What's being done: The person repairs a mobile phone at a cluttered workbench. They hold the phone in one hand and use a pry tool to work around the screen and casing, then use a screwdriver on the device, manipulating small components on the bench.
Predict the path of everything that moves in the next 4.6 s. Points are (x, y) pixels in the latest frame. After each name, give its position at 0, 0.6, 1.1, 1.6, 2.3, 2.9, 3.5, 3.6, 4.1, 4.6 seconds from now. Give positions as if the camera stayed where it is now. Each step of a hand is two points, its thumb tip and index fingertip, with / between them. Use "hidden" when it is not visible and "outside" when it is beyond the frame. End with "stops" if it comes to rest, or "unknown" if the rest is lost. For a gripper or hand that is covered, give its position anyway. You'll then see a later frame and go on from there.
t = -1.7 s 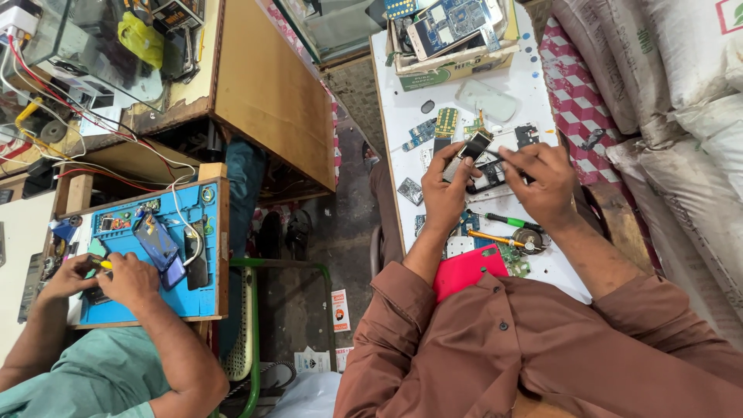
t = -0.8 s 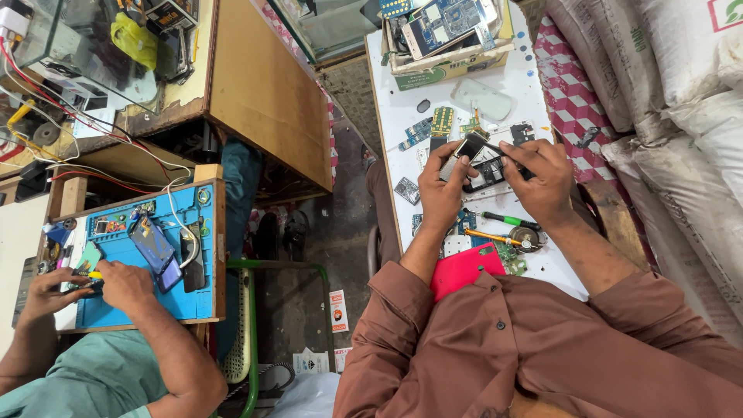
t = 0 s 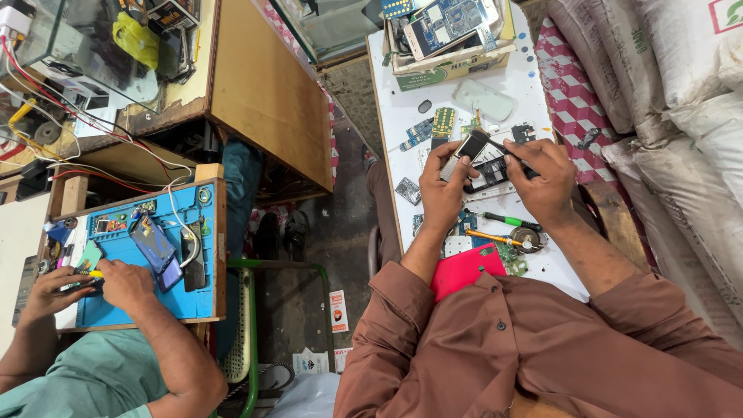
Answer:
small phone board with screen: (466, 153) (464, 155) (464, 156) (466, 155) (463, 156) (464, 154) (464, 155) (465, 155) (464, 145) (476, 142)
left hand: (466, 159)/(461, 145) (465, 159)/(460, 145) (466, 159)/(460, 145) (467, 160)/(462, 144) (465, 160)/(455, 144) (465, 160)/(455, 141) (464, 160)/(456, 137) (463, 159)/(456, 138) (461, 155)/(454, 128) (474, 165)/(467, 132)

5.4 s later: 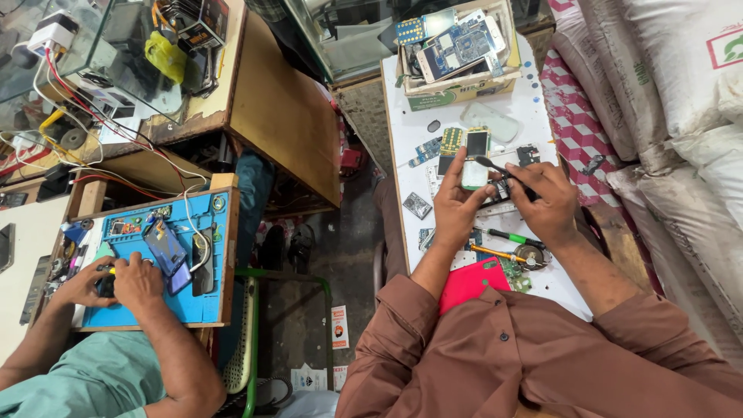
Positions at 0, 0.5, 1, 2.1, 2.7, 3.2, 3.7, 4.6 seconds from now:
small phone board with screen: (476, 158) (471, 158) (472, 161) (471, 160) (471, 161) (469, 164) (465, 167) (473, 173)
left hand: (491, 189)/(466, 148) (482, 185)/(462, 148) (481, 187)/(466, 153) (481, 187)/(465, 154) (482, 188)/(466, 155) (464, 178)/(462, 159) (468, 178)/(456, 157) (473, 179)/(464, 163)

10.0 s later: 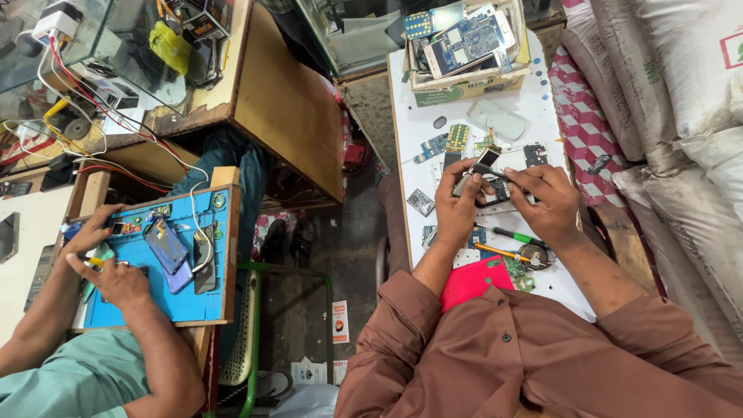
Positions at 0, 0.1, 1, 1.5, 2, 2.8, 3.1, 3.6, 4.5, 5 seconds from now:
black cleaning brush: (504, 179) (515, 173) (514, 174) (507, 177) (502, 179) (518, 172) (517, 172) (517, 175) (516, 172) (508, 176)

